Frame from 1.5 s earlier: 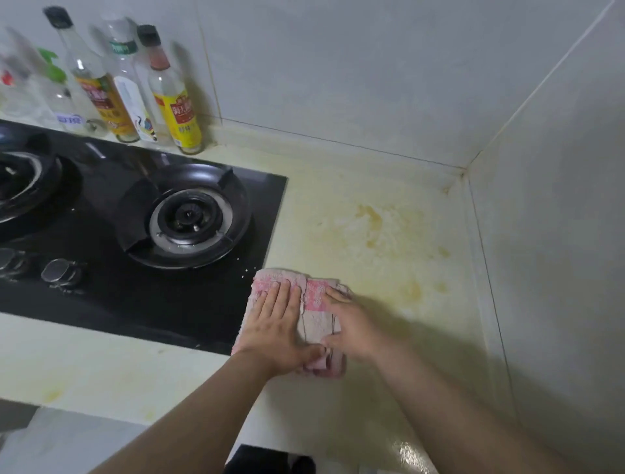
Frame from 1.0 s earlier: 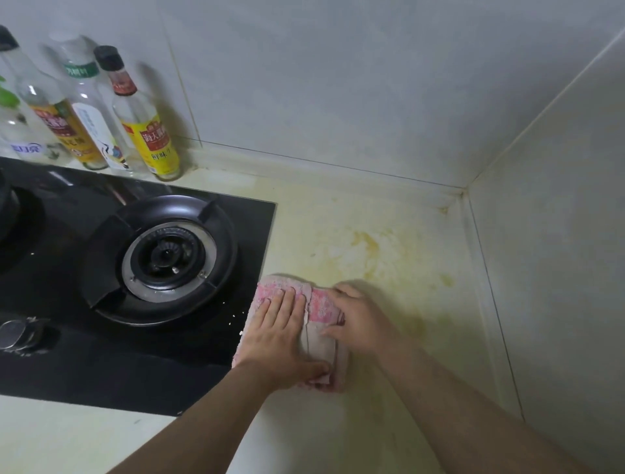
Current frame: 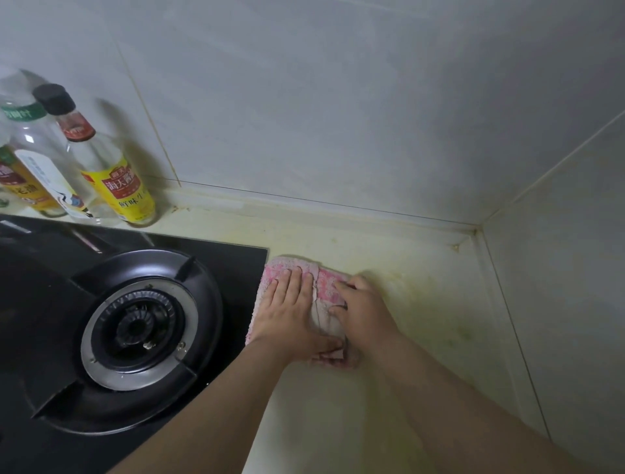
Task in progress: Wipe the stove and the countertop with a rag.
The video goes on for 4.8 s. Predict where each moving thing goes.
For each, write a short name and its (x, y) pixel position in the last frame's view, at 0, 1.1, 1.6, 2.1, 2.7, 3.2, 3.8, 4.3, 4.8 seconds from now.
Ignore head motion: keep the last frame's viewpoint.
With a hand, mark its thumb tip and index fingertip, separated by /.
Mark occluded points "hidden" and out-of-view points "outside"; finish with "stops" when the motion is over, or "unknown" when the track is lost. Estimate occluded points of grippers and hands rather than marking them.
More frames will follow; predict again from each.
pink and white rag: (308, 308) (309, 267) (301, 334) (293, 423) outside outside (207, 469) (233, 408) (255, 415)
left hand: (343, 332)/(305, 266) (342, 291)/(307, 232) (332, 354)/(298, 297) (322, 469)/(288, 410) outside outside outside/(195, 455) (260, 417)/(221, 355) (241, 456)/(268, 419)
right hand: (330, 309)/(338, 280) (330, 267)/(339, 243) (328, 329)/(332, 298) (324, 412)/(328, 368) outside outside outside/(296, 465) (312, 389)/(304, 354) (322, 390)/(313, 364)

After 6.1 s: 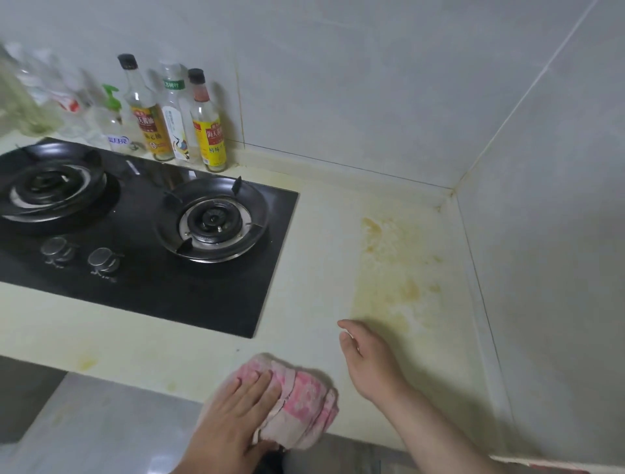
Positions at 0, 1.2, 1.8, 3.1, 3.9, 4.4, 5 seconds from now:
pink and white rag: (278, 403) (310, 340) (306, 279) (313, 196) (300, 195) (272, 183) (282, 188)
left hand: (270, 457)/(275, 392) (317, 318)/(302, 307) (279, 278)/(274, 261) (290, 266)/(290, 243) (294, 260)/(286, 242) stops
right hand: (344, 332)/(337, 321) (338, 351)/(331, 329) (300, 276)/(319, 258) (297, 193)/(312, 181) (284, 198)/(289, 177) (256, 183)/(256, 167) (270, 193)/(269, 173)

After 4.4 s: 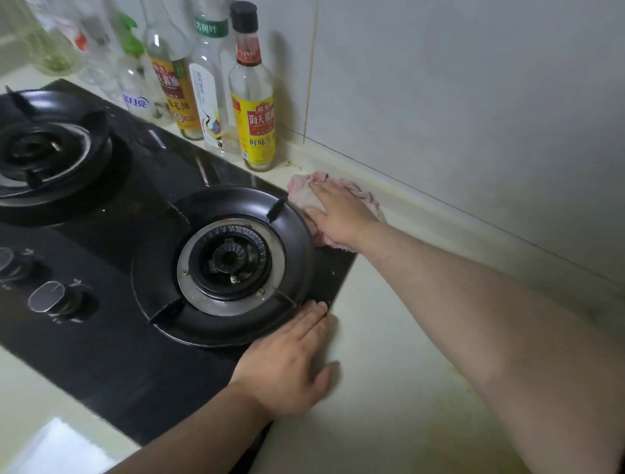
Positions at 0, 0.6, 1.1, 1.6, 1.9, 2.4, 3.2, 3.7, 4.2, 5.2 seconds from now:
pink and white rag: (330, 207) (344, 219) (295, 184) (372, 233) (361, 229) (368, 241) (319, 170) (295, 167) (341, 186) (389, 237)
left hand: (333, 364)/(330, 310) (332, 367)/(328, 315) (333, 375)/(330, 324) (331, 370)/(329, 320) (330, 370)/(327, 319) (325, 364)/(323, 317) (339, 363)/(327, 336) (307, 324)/(318, 316) (335, 380)/(329, 332) (340, 371)/(329, 307)
right hand: (306, 205)/(313, 177) (323, 225)/(330, 190) (277, 188)/(279, 162) (354, 238)/(358, 203) (335, 226)/(348, 196) (346, 240)/(355, 212) (326, 193)/(321, 157) (304, 195)/(299, 159) (362, 220)/(350, 185) (392, 242)/(386, 230)

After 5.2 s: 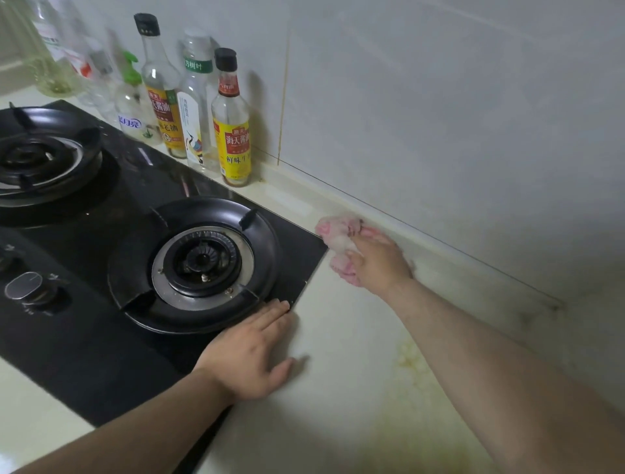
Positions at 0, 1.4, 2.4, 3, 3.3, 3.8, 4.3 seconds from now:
pink and white rag: (349, 247) (377, 313) (409, 296) (475, 327) (475, 334) (483, 325) (372, 242)
left hand: (295, 359)/(291, 306) (296, 361)/(291, 314) (339, 276)/(318, 251) (343, 277)/(319, 249) stops
right hand: (351, 251)/(347, 241) (357, 310)/(377, 276) (392, 289)/(410, 262) (453, 316)/(479, 291) (457, 319)/(493, 311) (467, 306)/(495, 300) (365, 247)/(372, 223)

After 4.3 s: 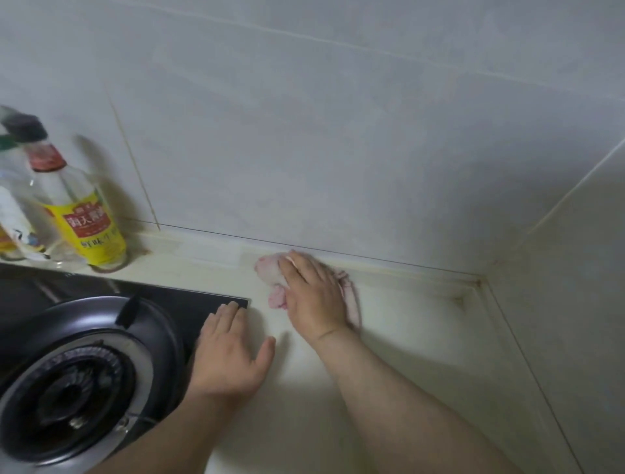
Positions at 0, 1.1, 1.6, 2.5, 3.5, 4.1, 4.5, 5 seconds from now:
pink and white rag: (293, 281) (347, 274) (340, 277) (465, 381) (391, 417) (455, 434) (414, 433) (411, 438)
left hand: (271, 336)/(240, 312) (270, 337)/(240, 310) (271, 337)/(239, 312) (272, 339)/(239, 314) (266, 335)/(236, 319) (267, 334)/(237, 316) (267, 341)/(246, 313) (250, 408)/(240, 364)
right hand: (288, 290)/(286, 262) (347, 293)/(344, 262) (326, 283)/(330, 264) (455, 330)/(460, 337) (390, 400)/(383, 361) (465, 414)/(456, 374) (425, 415)/(415, 373) (413, 403)/(407, 374)

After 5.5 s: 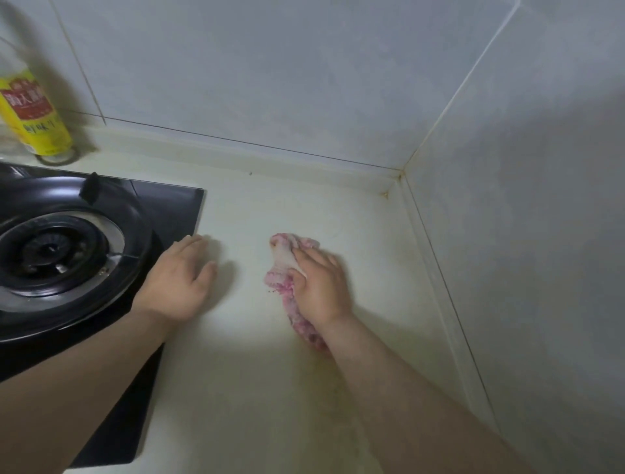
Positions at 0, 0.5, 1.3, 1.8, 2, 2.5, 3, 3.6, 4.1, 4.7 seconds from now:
pink and white rag: (293, 283) (383, 296) (307, 323) (315, 396) (314, 375) (313, 342) (312, 371) outside (305, 471) outside
left hand: (213, 262)/(205, 240) (215, 264)/(206, 242) (217, 259)/(206, 245) (217, 259)/(206, 259) (220, 263)/(207, 265) (216, 325)/(210, 276) (203, 330)/(197, 289) (202, 336)/(195, 302) (202, 343)/(195, 304) (200, 337)/(193, 302)
right hand: (295, 270)/(295, 253) (386, 276)/(382, 252) (299, 307)/(297, 286) (310, 388)/(306, 359) (310, 365)/(306, 332) (300, 336)/(306, 301) (304, 365)/(308, 345) (316, 469)/(319, 425) (291, 473)/(298, 424) outside

